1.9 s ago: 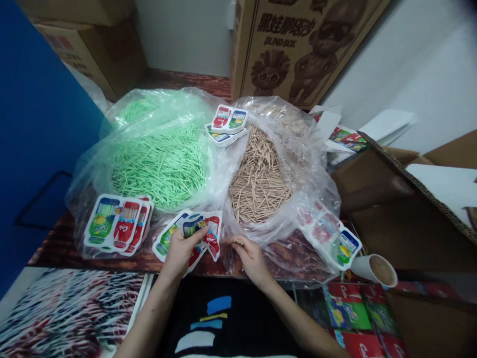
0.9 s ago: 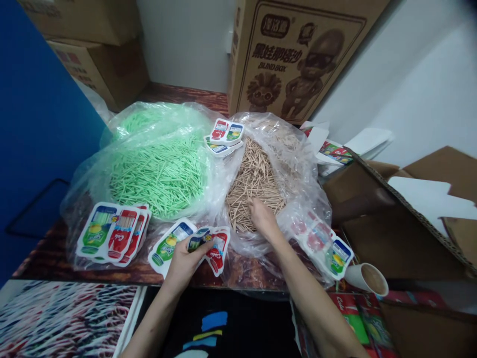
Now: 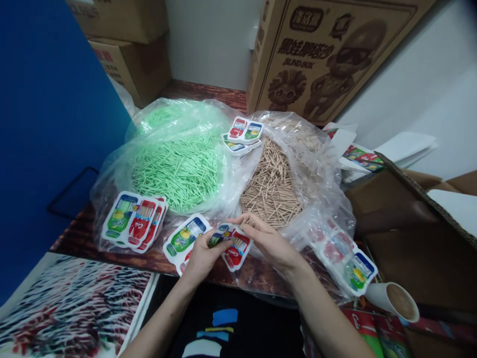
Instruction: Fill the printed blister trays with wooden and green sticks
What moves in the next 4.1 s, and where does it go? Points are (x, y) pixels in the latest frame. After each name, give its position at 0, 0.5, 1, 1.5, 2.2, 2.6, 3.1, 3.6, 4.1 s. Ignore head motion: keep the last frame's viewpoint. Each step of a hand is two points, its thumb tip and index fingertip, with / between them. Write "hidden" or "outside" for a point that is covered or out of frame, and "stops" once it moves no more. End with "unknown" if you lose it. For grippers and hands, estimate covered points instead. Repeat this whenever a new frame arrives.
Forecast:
printed green and red cola pack: (230, 244) (221, 240) (172, 229) (136, 214) stops
left hand: (232, 241)/(231, 237) (222, 235)/(225, 233) (168, 226)/(164, 217) (129, 205)/(113, 191) (202, 222)/(205, 212) (200, 222)/(204, 212) (199, 220)/(204, 218) (199, 213)/(206, 211) (199, 214)/(205, 215)
right hand: (243, 224)/(238, 222) (238, 235)/(231, 235) (230, 234)/(223, 232) (213, 192)/(206, 192) (215, 190)/(219, 194) (212, 194)/(215, 192) (207, 199)/(210, 199) (208, 193)/(209, 194) (201, 159)/(202, 165)

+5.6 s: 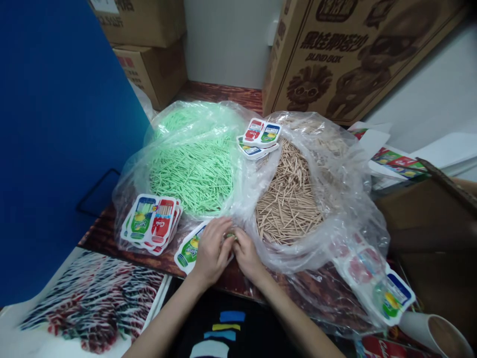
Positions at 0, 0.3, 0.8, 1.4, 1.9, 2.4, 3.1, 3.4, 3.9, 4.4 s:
printed green and red cola pack: (203, 253) (203, 253) (206, 255) (204, 253) (202, 246) (207, 250) (233, 249) (251, 258) (253, 267) (247, 251)
bunch of green sticks: (230, 236) (237, 234) (227, 198) (232, 188) (236, 205) (245, 219) (260, 215) (259, 208) (250, 221) (249, 230)
left hand: (229, 238)/(235, 226) (206, 238)/(210, 230) (203, 236)/(199, 227) (198, 236)/(202, 235) (190, 233)/(193, 231) (197, 231)/(198, 238) (219, 239)/(221, 249) (235, 242)/(229, 258) (236, 243)/(234, 258) (234, 241)/(239, 247)
right hand: (230, 238)/(223, 235) (232, 235)/(227, 235) (225, 201)/(221, 202) (226, 188)/(221, 186) (231, 206)/(222, 204) (240, 219)/(230, 216) (251, 214)/(245, 212) (259, 199)/(257, 200) (248, 215)/(246, 215) (251, 239)/(243, 216)

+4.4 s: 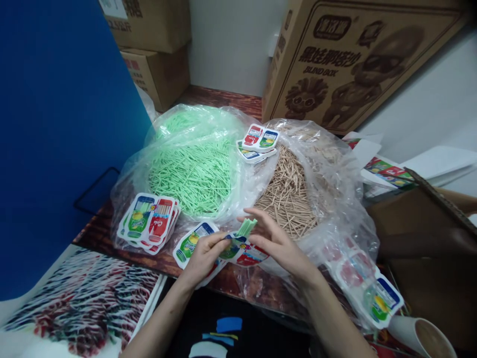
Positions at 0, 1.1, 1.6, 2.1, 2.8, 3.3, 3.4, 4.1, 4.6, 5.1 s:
printed green and red cola pack: (243, 250) (241, 256) (244, 270) (246, 250) (248, 258) (252, 265) (250, 264) (235, 253) (233, 251) (233, 249)
left hand: (231, 241)/(235, 247) (235, 261)/(236, 257) (237, 274)/(237, 270) (248, 252)/(245, 253) (252, 256)/(248, 256) (259, 260)/(254, 266) (256, 258)/(252, 264) (242, 249)/(238, 251) (239, 247)/(235, 247) (239, 245)/(237, 244)
right hand: (248, 238)/(240, 216) (250, 241)/(243, 237) (246, 254)/(251, 265) (253, 244)/(257, 254) (257, 245)/(268, 261) (262, 249)/(271, 267) (269, 242)/(272, 258) (286, 218)/(286, 223) (290, 231)/(286, 234) (290, 230)/(286, 231)

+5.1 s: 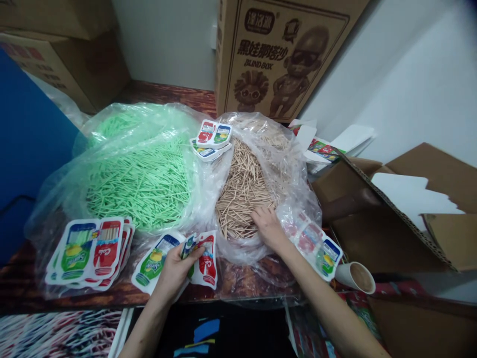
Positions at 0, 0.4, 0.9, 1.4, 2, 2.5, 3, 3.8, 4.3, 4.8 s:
printed green and red cola pack: (198, 256) (198, 255) (188, 255) (183, 259) (182, 262) (184, 259) (191, 258) (202, 257) (214, 254) (216, 258)
bunch of wooden sticks: hidden (254, 208) (259, 206) (228, 262) (229, 270) (236, 247) (233, 238) (231, 235) (239, 216) (231, 223)
left hand: (204, 250)/(202, 248) (204, 249)/(202, 246) (194, 250)/(190, 244) (189, 249)/(186, 244) (188, 252)/(185, 246) (188, 252)/(185, 247) (196, 250)/(195, 246) (206, 250)/(207, 246) (218, 247)/(216, 248) (221, 251)/(219, 250)
right hand: (253, 219)/(251, 221) (250, 202)/(250, 202) (256, 203)/(253, 201) (225, 265)/(218, 259) (221, 268)/(214, 270) (227, 246)/(220, 250) (222, 238)/(215, 241) (222, 234)/(216, 238) (233, 214)/(229, 216) (231, 207)/(229, 216)

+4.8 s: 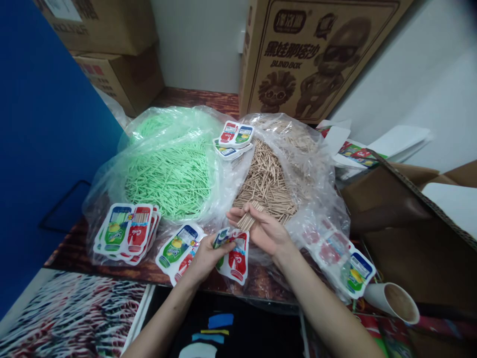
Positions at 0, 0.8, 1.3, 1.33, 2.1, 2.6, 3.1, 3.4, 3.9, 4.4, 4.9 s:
printed green and red cola pack: (231, 252) (222, 241) (213, 249) (212, 250) (130, 223) (129, 223) (129, 224) (129, 223) (124, 225) stops
bunch of wooden sticks: (248, 219) (231, 232) hidden hidden hidden hidden hidden hidden hidden hidden hidden
bunch of green sticks: hidden hidden hidden hidden hidden hidden hidden hidden (206, 174) (218, 220) (213, 234)
left hand: (237, 245)/(234, 244) (229, 242)/(228, 238) (218, 246)/(216, 244) (215, 247)/(213, 245) (119, 219)/(102, 205) (122, 235)/(100, 221) (125, 234)/(106, 219) (125, 235)/(110, 220) (130, 231)/(123, 217) (183, 231)/(187, 225) (212, 236)/(211, 214)
right hand: (249, 203)/(247, 212) (240, 229)/(233, 227) (224, 243)/(218, 242) (222, 246)/(214, 244) (200, 217)/(196, 219) (193, 197)/(195, 191) (191, 203)/(189, 195) (195, 195)/(190, 196) (199, 170)/(201, 169) (211, 220)/(210, 225) (209, 237)/(203, 234)

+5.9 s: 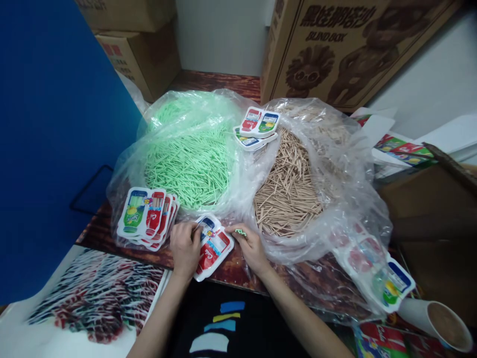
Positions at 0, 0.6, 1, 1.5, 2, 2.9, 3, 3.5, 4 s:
printed green and red cola pack: (206, 246) (204, 242) (204, 245) (203, 242) (206, 246) (228, 250) (226, 249) (231, 237) (251, 247)
bunch of green sticks: (241, 232) (241, 233) (241, 231) (241, 232) (241, 232) (230, 181) (229, 175) (236, 179) (259, 200)
left hand: (200, 228)/(200, 229) (194, 224)/(195, 226) (197, 232)/(193, 224) (192, 227)/(197, 223) (197, 230)/(200, 228) (219, 227)/(222, 230) (216, 226)/(220, 229) (221, 216)/(225, 218) (245, 226)/(244, 224)
right hand: (234, 232)/(226, 232) (234, 232)/(226, 231) (234, 231)/(228, 232) (234, 231)/(228, 232) (235, 231)/(227, 232) (220, 177)/(223, 175) (217, 173)/(221, 171) (232, 168)/(231, 173) (261, 188)/(261, 192)

